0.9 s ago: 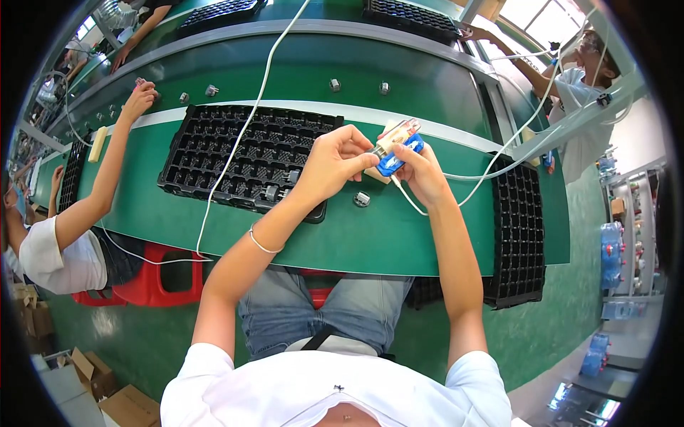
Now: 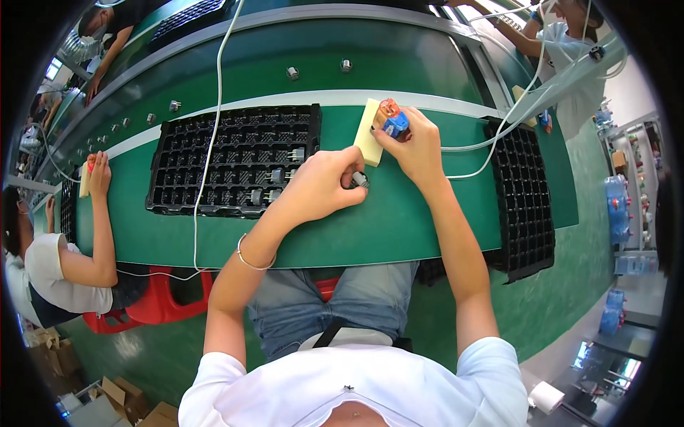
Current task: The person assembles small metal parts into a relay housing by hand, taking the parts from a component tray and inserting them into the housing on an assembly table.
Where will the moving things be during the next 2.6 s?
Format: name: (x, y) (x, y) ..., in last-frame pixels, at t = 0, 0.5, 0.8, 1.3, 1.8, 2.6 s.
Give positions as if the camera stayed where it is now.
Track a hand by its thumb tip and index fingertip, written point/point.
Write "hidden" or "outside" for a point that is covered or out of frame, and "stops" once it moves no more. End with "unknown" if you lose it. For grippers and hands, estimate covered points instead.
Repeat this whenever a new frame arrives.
blue and orange relay housing: (393, 120) (390, 120) (389, 117) (388, 117) (387, 113) (381, 55)
small grey metal part: (359, 179) (359, 157) (356, 151) (349, 146) (344, 138) (314, 113)
left hand: (359, 190)/(353, 175) (358, 167)/(366, 153) (352, 160)/(366, 149) (344, 149)/(360, 143) (337, 138)/(356, 132) (329, 115)/(331, 110)
right hand: (378, 131)/(390, 115) (375, 133)/(387, 117) (375, 132)/(388, 114) (373, 133)/(389, 117) (373, 128)/(389, 115) (370, 58)/(380, 52)

